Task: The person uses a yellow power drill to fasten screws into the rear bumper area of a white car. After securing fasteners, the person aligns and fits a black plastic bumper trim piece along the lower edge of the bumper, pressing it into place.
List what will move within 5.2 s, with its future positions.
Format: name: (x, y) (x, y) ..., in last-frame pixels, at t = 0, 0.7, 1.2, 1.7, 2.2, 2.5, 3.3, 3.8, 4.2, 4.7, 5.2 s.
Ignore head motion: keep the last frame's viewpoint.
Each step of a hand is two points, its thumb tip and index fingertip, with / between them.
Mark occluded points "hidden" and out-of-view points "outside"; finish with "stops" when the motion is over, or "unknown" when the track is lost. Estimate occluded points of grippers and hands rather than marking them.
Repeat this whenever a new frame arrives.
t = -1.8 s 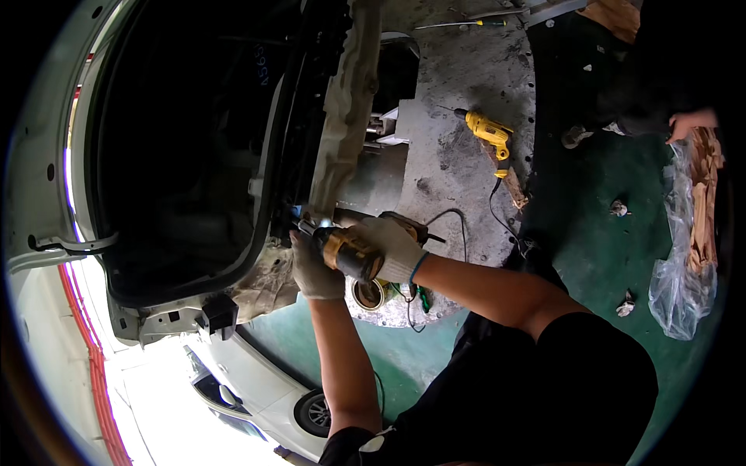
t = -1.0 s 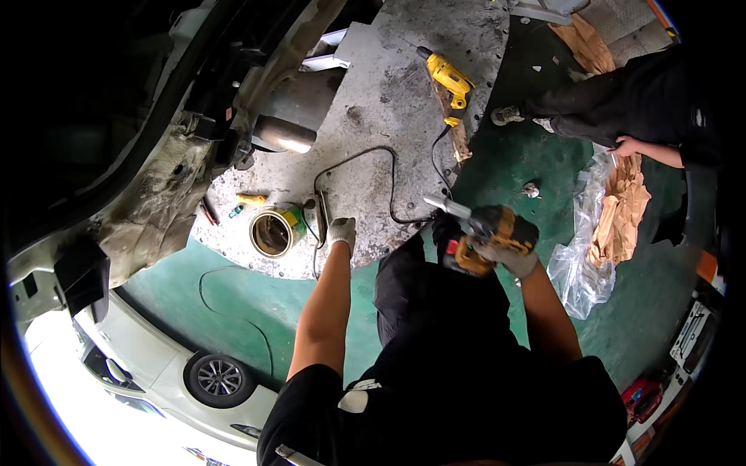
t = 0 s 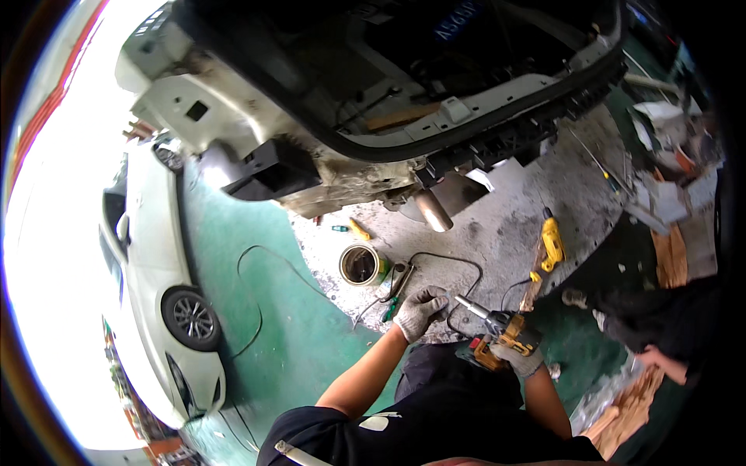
black and orange cordless impact wrench: (511, 331) (522, 305) (551, 207) (549, 177) (551, 176) (554, 176) (550, 178) (542, 298) (483, 328) (428, 332) (409, 271)
left hand: (443, 298)/(442, 298) (474, 305)/(478, 300) (515, 144)/(521, 143) (526, 129)/(531, 127) (508, 116)/(481, 80) (520, 117)/(488, 80) (548, 136)/(548, 120) (512, 288)/(515, 272) (440, 322)/(440, 296) (348, 323)/(353, 288) (252, 135)/(262, 127)
right hand: (490, 348)/(489, 327) (521, 324)/(507, 313) (557, 214)/(547, 203) (547, 192)/(547, 171) (561, 174)/(549, 161) (566, 178)/(550, 167) (569, 182)/(553, 170) (530, 315)/(529, 295) (463, 341)/(465, 322) (400, 343)/(405, 316) (366, 294)/(378, 265)

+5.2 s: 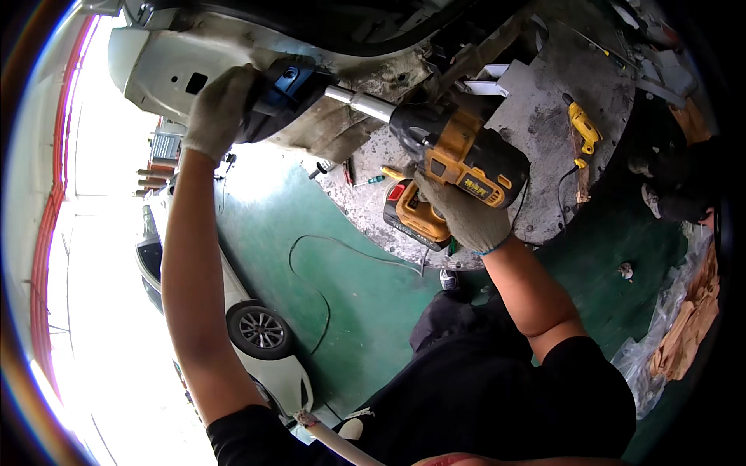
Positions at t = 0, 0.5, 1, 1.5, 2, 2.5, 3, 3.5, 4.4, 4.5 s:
black and orange cordless impact wrench: (457, 151) (389, 141) (394, 135) (400, 111) (404, 113) (398, 124) (389, 125) (376, 132) (423, 241) (433, 245)
left hand: (245, 72)/(254, 70) (268, 67)/(277, 66) (285, 58)/(292, 80) (286, 59)/(298, 72) (291, 59)/(301, 64) (282, 62)/(291, 68) (284, 101)/(276, 87) (306, 89)/(296, 83) (295, 179)/(301, 171) (220, 143)/(235, 132)
right hand: (419, 193)/(421, 157) (361, 175)/(374, 132) (368, 159)/(360, 137) (370, 143)/(370, 123) (372, 146)/(374, 134) (359, 158)/(363, 143) (359, 158)/(368, 133) (359, 165)/(362, 138) (432, 215)/(406, 216) (441, 218)/(413, 215)

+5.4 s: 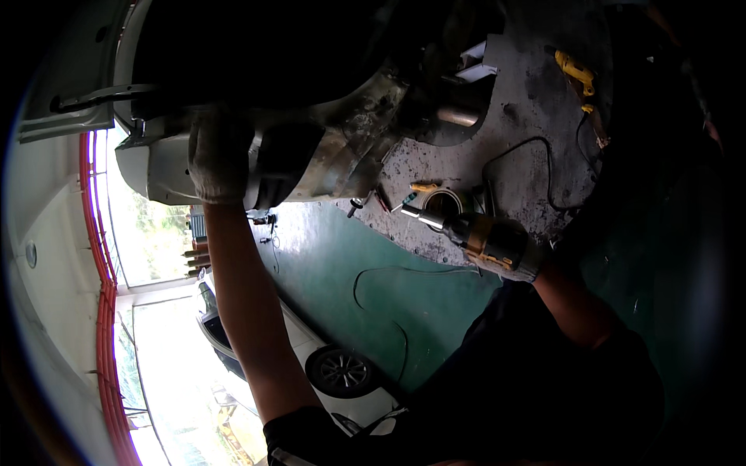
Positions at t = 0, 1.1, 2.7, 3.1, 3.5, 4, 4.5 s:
black and orange cordless impact wrench: (486, 241) (438, 239) (281, 231) (283, 232) (275, 245) (308, 247) (427, 252)
left hand: (237, 118)/(233, 111) (248, 133)/(235, 111) (256, 128)/(253, 109) (246, 125)/(251, 112) (242, 131)/(242, 114) (249, 256)/(258, 241) (358, 226)/(359, 208)
right hand: (480, 240)/(464, 227) (449, 224)/(419, 228) (296, 217)/(280, 215) (300, 215)/(279, 216) (277, 246)/(271, 238) (313, 252)/(302, 244) (423, 264)/(410, 242)

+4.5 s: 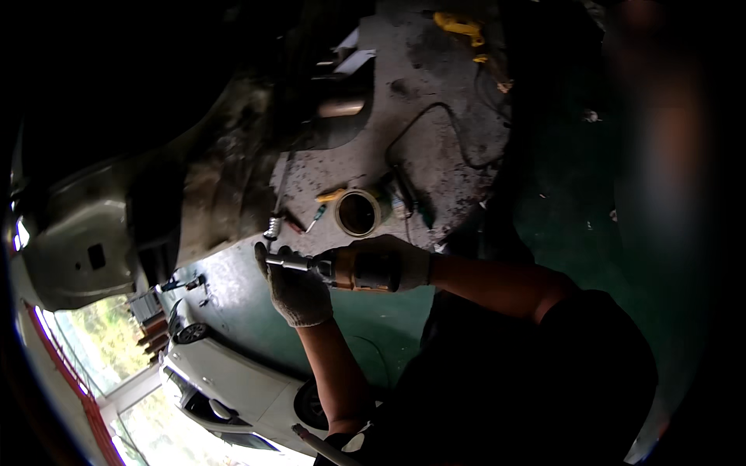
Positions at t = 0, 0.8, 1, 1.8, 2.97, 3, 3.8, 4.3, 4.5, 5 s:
black and orange cordless impact wrench: (353, 270) (451, 181) stops
yellow corded power drill: (459, 26) (459, 26) (459, 26) (480, 35) (326, 231) (321, 227) (278, 229) (269, 246) (271, 252) (276, 236)
left hand: (268, 261)/(264, 240) (402, 165)/(406, 162) (399, 177)/(411, 178) (244, 281)/(243, 262) (171, 195)/(148, 184) (172, 194)/(150, 182) (175, 200)/(172, 190) (146, 212)/(130, 197) stops
right hand: (356, 279)/(332, 259) (453, 193)/(445, 177) (483, 153)/(472, 137) (516, 50)/(508, 51) (402, 286)/(379, 246) (399, 283)/(376, 242) (356, 288)/(331, 244) (356, 314)/(321, 257) (357, 316)/(322, 258) (357, 308)/(330, 259)

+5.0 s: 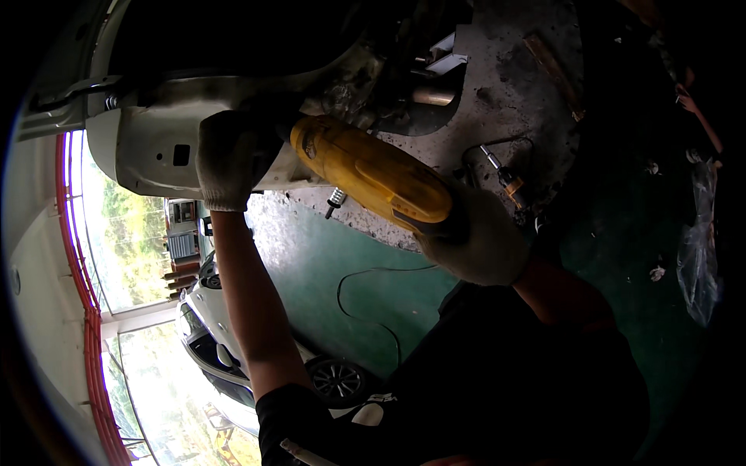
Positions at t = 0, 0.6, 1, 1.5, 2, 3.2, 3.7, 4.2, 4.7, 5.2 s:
yellow corded power drill: (369, 170) (365, 168) (365, 160) (371, 142) (375, 140) (341, 197) (349, 172) (364, 153) (455, 159) (475, 137)
right hand: (422, 239)/(411, 195) (415, 236)/(401, 193) (415, 230)/(407, 189) (424, 202)/(425, 158) (430, 192)/(428, 146) (389, 270)/(376, 219) (398, 245)/(398, 195) (414, 228)/(412, 181) (508, 232)/(494, 186) (529, 208)/(519, 156)

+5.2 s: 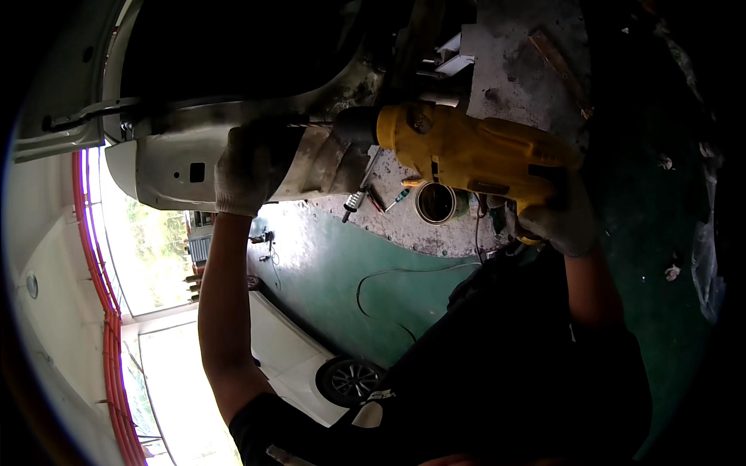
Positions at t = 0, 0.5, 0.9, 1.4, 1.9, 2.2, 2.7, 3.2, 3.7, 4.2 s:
yellow corded power drill: (469, 149) (477, 162) (359, 247) (297, 262) (328, 259) (381, 265) (519, 243) (547, 110) (539, 113) (539, 113)
left hand: (261, 141)/(254, 129) (275, 150)/(265, 129) (253, 160)/(244, 128) (248, 151)/(245, 113) (187, 143)/(195, 92) (265, 111)/(293, 57) (272, 128)/(288, 94) (277, 135)/(283, 109) (255, 140)/(268, 113) (452, 152)/(449, 140)
right hand: (525, 217)/(515, 165) (530, 209)/(513, 171) (422, 278)/(400, 243) (346, 302)/(337, 269) (382, 292)/(363, 257) (430, 294)/(420, 256) (553, 279)/(547, 254) (565, 124)/(559, 125) (561, 176)/(563, 160) (516, 200)/(514, 186)

